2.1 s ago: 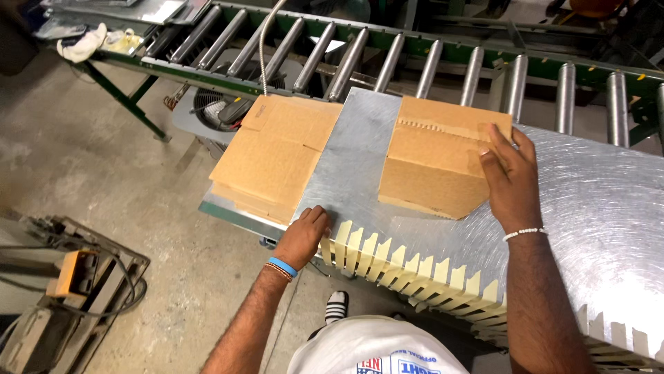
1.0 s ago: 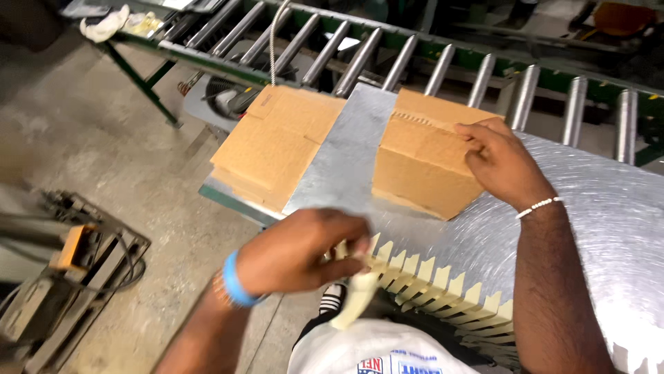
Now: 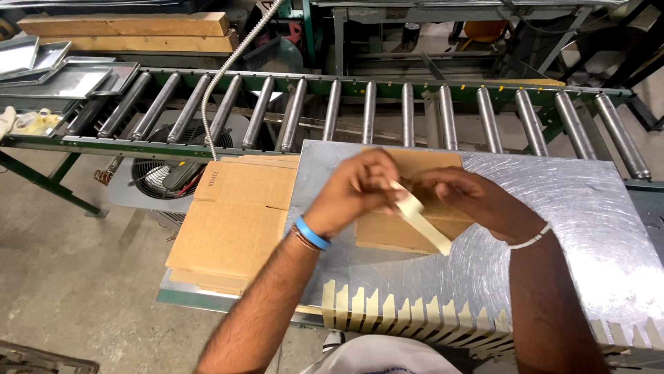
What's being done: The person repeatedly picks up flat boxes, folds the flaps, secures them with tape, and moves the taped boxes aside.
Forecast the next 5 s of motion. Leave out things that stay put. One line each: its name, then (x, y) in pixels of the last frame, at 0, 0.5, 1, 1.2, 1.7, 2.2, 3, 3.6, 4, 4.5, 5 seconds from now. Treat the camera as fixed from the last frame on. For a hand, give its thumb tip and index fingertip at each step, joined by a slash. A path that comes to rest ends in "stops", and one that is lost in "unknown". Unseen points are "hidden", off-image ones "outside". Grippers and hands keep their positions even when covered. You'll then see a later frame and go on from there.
strip of masking tape: (419, 220) (406, 176) (408, 179) (409, 178) (407, 177) (408, 174) (415, 177) (415, 164) (384, 141) (442, 181) (435, 210)
left hand: (398, 193)/(397, 177) (364, 155)/(350, 150) (358, 172)/(345, 173) (358, 171)/(345, 173) (358, 173)/(347, 174) (351, 169)/(345, 168) (385, 190)/(385, 158) (385, 191)/(382, 159) (385, 189)/(374, 161) (385, 189)/(379, 157) (388, 191)/(386, 161)
right hand: (424, 188)/(404, 181) (434, 205)/(422, 205) (447, 179)/(440, 180) (447, 177)/(440, 179) (446, 175)/(440, 177) (441, 175)/(438, 176) (464, 180)/(475, 192) (467, 150)/(466, 160) (396, 134)/(395, 142) (470, 144)/(472, 160) (467, 145)/(469, 162)

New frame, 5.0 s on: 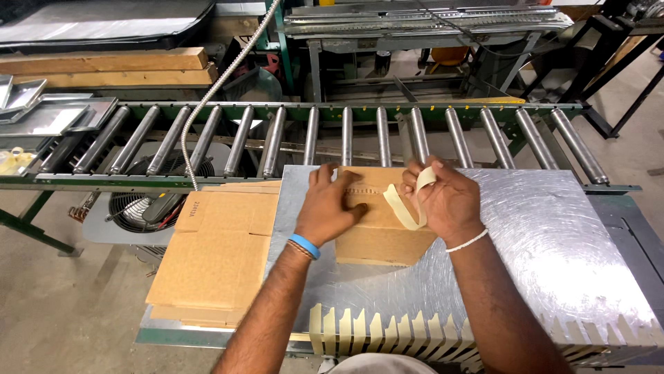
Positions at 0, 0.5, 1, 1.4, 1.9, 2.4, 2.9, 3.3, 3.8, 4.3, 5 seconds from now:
strip of masking tape: (411, 223) (413, 225) (378, 175) (386, 182) (389, 185) (389, 187) (393, 188) (395, 192) (394, 192) (391, 180) (392, 194)
left hand: (366, 208)/(362, 180) (388, 195)/(387, 185) (323, 173)/(313, 174) (332, 184)/(325, 190) (340, 186)/(332, 192) (341, 183)/(334, 175) (363, 211)/(359, 180) (364, 209)/(367, 177) stops
right hand: (434, 161)/(437, 176) (432, 166)/(436, 183) (435, 160)/(438, 177) (441, 165)/(447, 181) (441, 175)/(452, 188) (440, 175)/(451, 185) (451, 178)/(456, 187) (444, 193)/(447, 198) (446, 192)/(452, 199) (438, 162)/(450, 176) (444, 192)/(454, 204)

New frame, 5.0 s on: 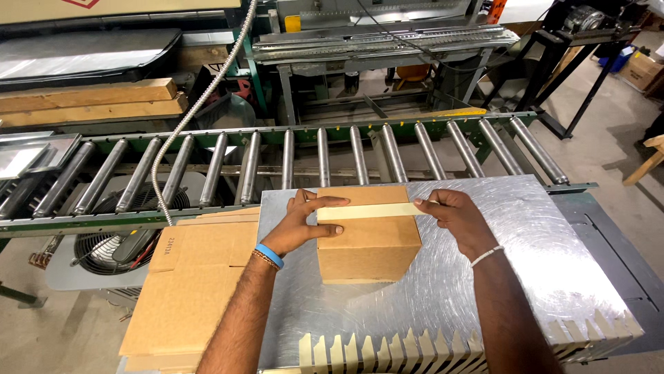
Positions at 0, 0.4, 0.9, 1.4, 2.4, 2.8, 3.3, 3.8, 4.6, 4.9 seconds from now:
small cardboard box: (366, 233) (367, 233) (367, 233) (362, 234) (363, 233) (365, 233) (364, 233) (364, 233) (367, 231) (368, 212)
strip of masking tape: (367, 211) (366, 214) (375, 213) (355, 214) (366, 213) (363, 213) (361, 214) (361, 213) (367, 227) hidden
left hand: (343, 232)/(345, 200) (343, 233)/(345, 201) (368, 243)/(377, 201) unknown
right hand: (417, 205)/(428, 215) (413, 208)/(424, 218) (408, 207)/(415, 222) (407, 206)/(409, 221) (410, 211)/(407, 217) (409, 211)/(407, 219) (409, 210)/(407, 220) (403, 219)/(392, 229) (438, 211)/(413, 214) (447, 235)/(431, 214)

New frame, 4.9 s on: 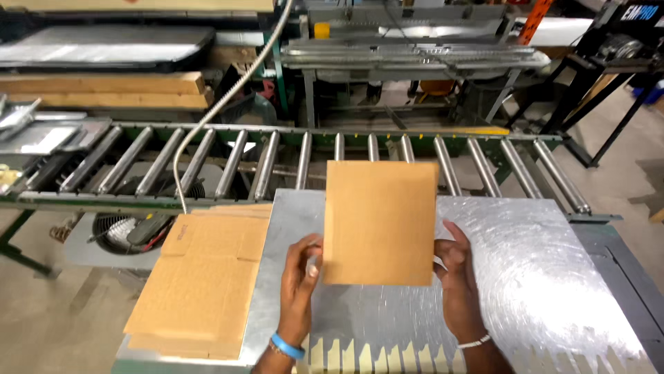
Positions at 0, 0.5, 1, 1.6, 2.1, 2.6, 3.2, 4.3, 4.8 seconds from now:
small cardboard box: (380, 222) (378, 262) (375, 267) (374, 270) (371, 267) (369, 265) (371, 266) stops
strip of masking tape: (316, 355) (316, 355) (316, 355) (316, 355) (316, 355) (316, 355) outside (311, 372) outside
left hand: (317, 266)/(314, 236) (341, 286)/(333, 250) (336, 271)/(344, 257) (347, 269)/(330, 244) (289, 318)/(288, 315) (306, 334)/(313, 325) (295, 372)/(295, 361) outside outside
right hand: (458, 254)/(444, 231) (414, 292)/(431, 248) (400, 290)/(401, 263) (392, 270)/(406, 233) (397, 262)/(393, 248) (406, 258)/(391, 246) (393, 266)/(389, 248) (390, 269)/(381, 249) (393, 268)/(370, 251)

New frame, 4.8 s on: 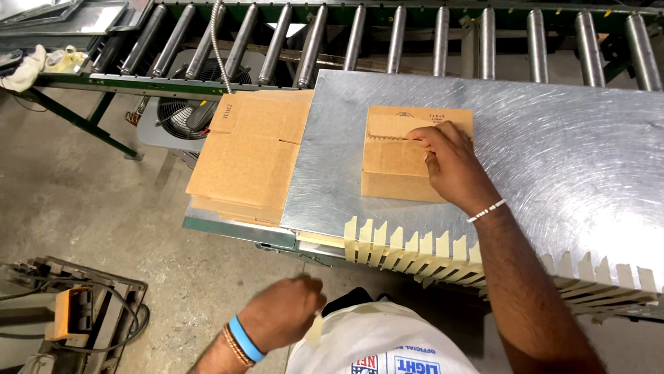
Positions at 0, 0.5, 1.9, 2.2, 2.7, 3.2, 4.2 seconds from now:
strip of masking tape: (314, 328) (432, 169) (405, 139) (405, 139) (408, 139) (415, 137) (415, 144)
left hand: (308, 308)/(309, 315) (405, 160)/(399, 148) (361, 135)/(357, 141) (360, 137)/(357, 143) (359, 140)/(350, 150) (386, 150)/(385, 125) (387, 152)/(386, 124)
right hand: (434, 158)/(410, 137) (423, 133)/(406, 134) (435, 132)/(440, 154) (436, 130)/(439, 155) (437, 129)/(441, 152) (459, 136)/(459, 147) (469, 152)/(471, 155)

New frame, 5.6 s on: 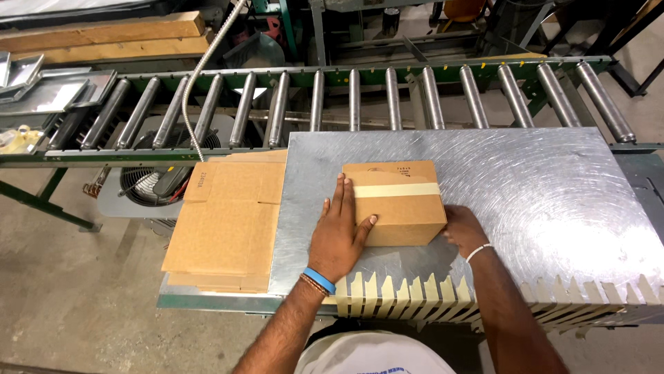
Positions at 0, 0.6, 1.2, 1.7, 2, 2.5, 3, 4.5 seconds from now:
small cardboard box: (393, 203) (392, 205) (417, 187) (600, 127) (606, 121) (580, 125) stops
strip of masking tape: (394, 190) (390, 193) (425, 175) (628, 106) (626, 102) hidden hidden (622, 88)
flat-packed cardboard box: (224, 216) (224, 216) (224, 216) (224, 216) (224, 216) (226, 219) (215, 219) (386, 181)
left hand: (375, 215)/(350, 180) (340, 238)/(325, 219) (377, 199)/(358, 181) (330, 211)/(320, 200) (265, 220)/(260, 212) (222, 250)/(188, 277) (187, 258)/(168, 270) (342, 160)/(331, 129)
right hand: (435, 209)/(432, 218) (430, 221)/(451, 182) (424, 238)/(458, 187) (573, 156)/(636, 134) (578, 150)/(661, 131) (491, 197)/(565, 184) (472, 235)/(516, 221) (402, 213)/(420, 168)

